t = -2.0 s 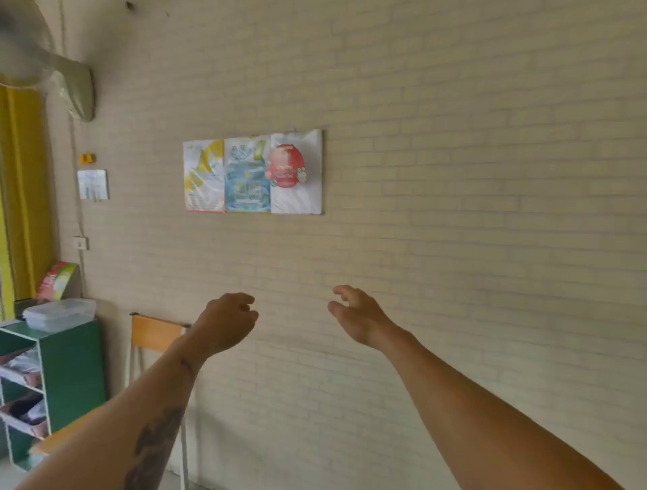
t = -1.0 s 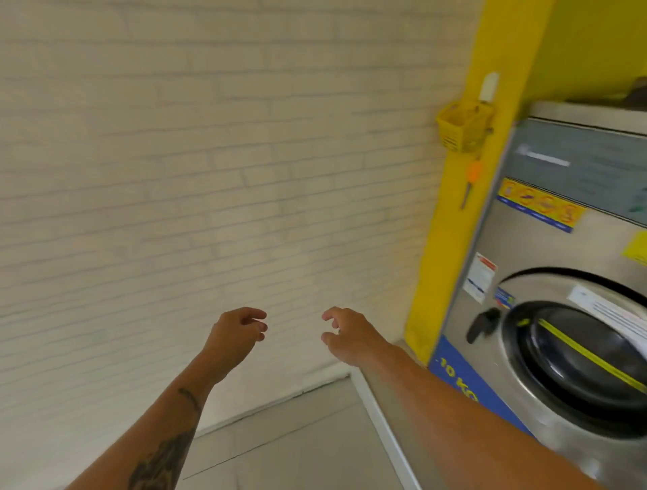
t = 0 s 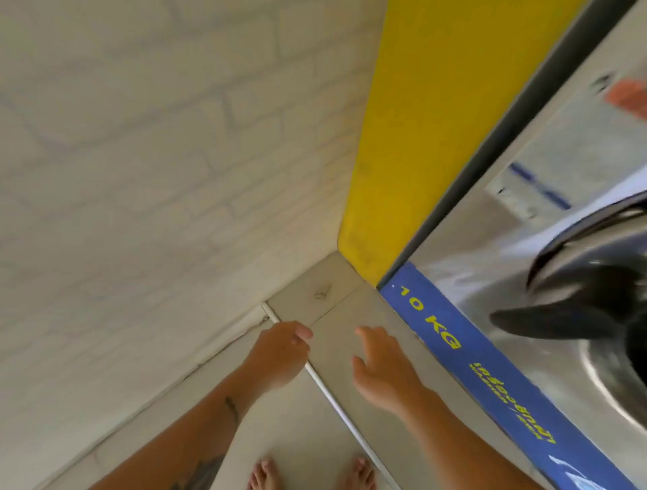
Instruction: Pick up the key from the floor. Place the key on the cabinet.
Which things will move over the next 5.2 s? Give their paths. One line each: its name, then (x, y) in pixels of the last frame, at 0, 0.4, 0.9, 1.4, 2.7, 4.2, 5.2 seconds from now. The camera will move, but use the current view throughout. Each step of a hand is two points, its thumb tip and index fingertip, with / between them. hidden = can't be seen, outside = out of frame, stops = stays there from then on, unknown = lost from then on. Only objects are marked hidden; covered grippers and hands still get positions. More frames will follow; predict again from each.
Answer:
left hand: (298, 341)/(318, 338) (315, 310)/(318, 293) (317, 304)/(322, 297) (305, 311)/(315, 310) unknown
right hand: (359, 353)/(358, 326) (340, 327)/(346, 306) stops

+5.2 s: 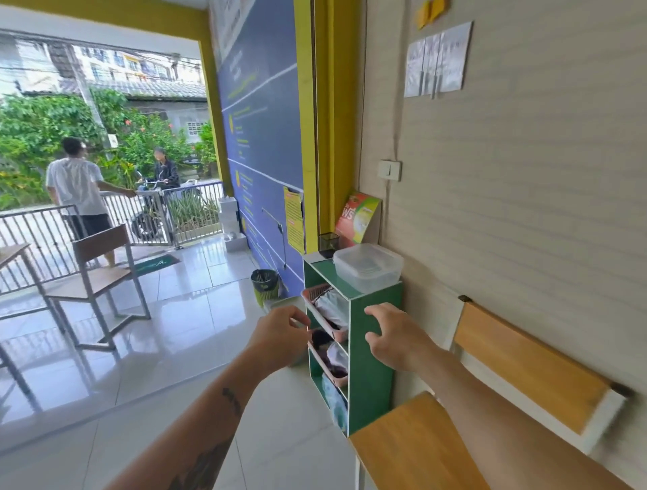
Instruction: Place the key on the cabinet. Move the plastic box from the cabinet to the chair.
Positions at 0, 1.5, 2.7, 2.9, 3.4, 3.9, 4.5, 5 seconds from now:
small bunch of metal keys: (299, 324) (332, 257) (331, 263) stops
left hand: (298, 329)/(310, 325) (325, 256)/(334, 255) (328, 256)/(334, 256) (329, 256)/(336, 257) (331, 260)/(339, 255) (330, 258)/(338, 254) (330, 257)/(338, 254) (342, 243)/(349, 242)
right hand: (368, 333)/(367, 308) (335, 251)/(344, 245) (332, 257)/(346, 246) (332, 259)/(348, 247) (332, 260)/(347, 250) (332, 255)/(348, 247) (334, 250)/(342, 249) (338, 252)/(349, 245)

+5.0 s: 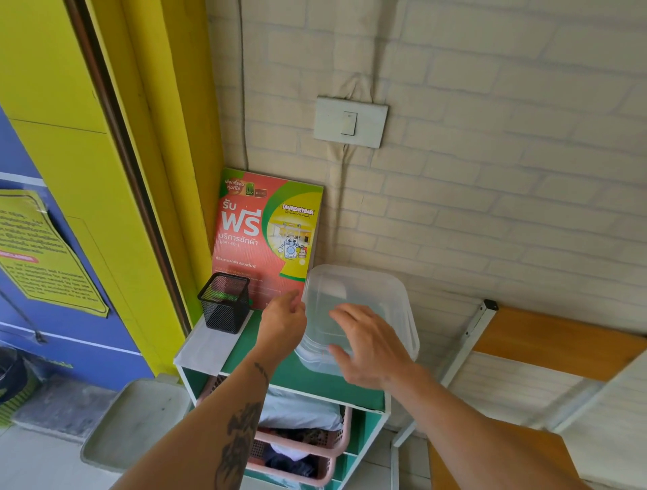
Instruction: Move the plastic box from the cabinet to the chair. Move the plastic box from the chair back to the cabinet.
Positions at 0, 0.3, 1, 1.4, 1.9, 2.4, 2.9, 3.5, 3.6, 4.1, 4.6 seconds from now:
clear plastic box lid: (357, 314) (353, 317) (365, 307) (460, 332) (570, 442) (515, 474) (499, 478) stops
left hand: (299, 306)/(299, 291) (312, 303)/(305, 287) (332, 306)/(313, 277) (428, 334)/(403, 294) (543, 442)/(511, 395) (497, 473)/(477, 436) (479, 483)/(465, 448) (515, 448)/(516, 436) (520, 439)/(524, 429) (418, 377)/(438, 366) (273, 328)/(285, 315)
right hand: (331, 343)/(333, 310) (385, 315)/(403, 292) (400, 315)/(418, 291) (498, 349)/(513, 324) (612, 461)/(622, 431) outside/(552, 473) outside/(534, 477) (575, 470)/(564, 443) (582, 454)/(566, 426) (489, 376)/(481, 349) (397, 327)/(403, 306)

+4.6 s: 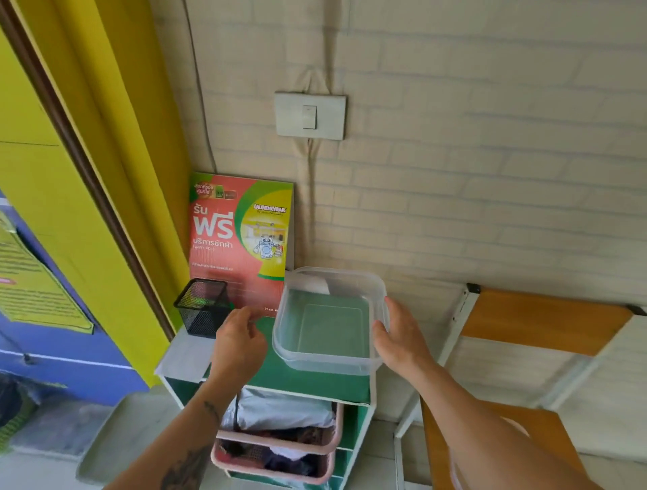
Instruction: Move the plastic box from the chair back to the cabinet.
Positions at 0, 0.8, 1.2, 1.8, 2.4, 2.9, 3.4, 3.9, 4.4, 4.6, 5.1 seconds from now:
small bunch of metal keys: hidden hidden (260, 306) hidden hidden hidden (332, 330) stops
clear plastic box lid: (488, 455) (488, 455) (488, 455) (488, 455) (488, 455) (488, 455) (488, 455) (488, 455) (495, 459) (503, 464) (527, 453)
left hand: (250, 329)/(263, 315) (248, 342)/(257, 332) (253, 313)/(264, 304) (321, 316)/(335, 306) (329, 312)/(345, 301) (360, 298)/(377, 293) (492, 373)/(508, 372) (486, 428)/(493, 423) (469, 464)/(463, 436) (472, 466)/(468, 441) (495, 446)/(490, 419)
right hand: (375, 317)/(382, 296) (384, 326)/(384, 291) (383, 326)/(382, 292) (379, 327)/(381, 292) (380, 327)/(381, 294) (422, 325)/(424, 295) (566, 412)/(553, 383) (566, 479)/(555, 447) (526, 481)/(526, 452) (524, 480)/(530, 455) (555, 467)/(559, 446)

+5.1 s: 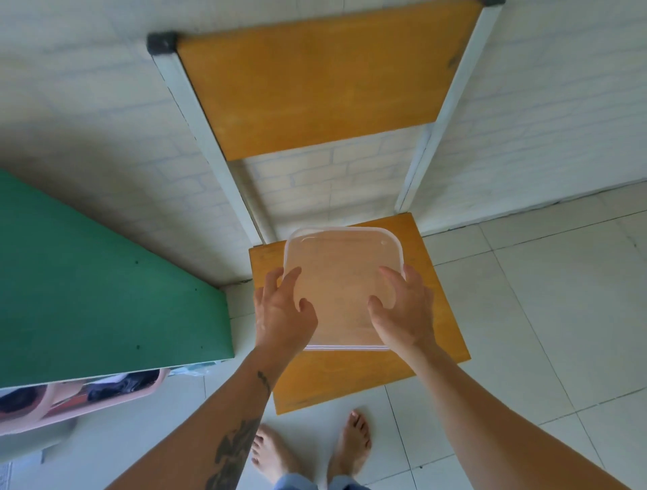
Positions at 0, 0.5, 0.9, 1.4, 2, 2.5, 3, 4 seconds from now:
clear plastic box lid: (344, 288) (280, 194) outside outside outside outside outside outside
left hand: (300, 299)/(298, 265) (146, 220)/(125, 135) unknown
right hand: (371, 293)/(382, 265) (351, 194)/(360, 118) outside outside outside outside outside outside

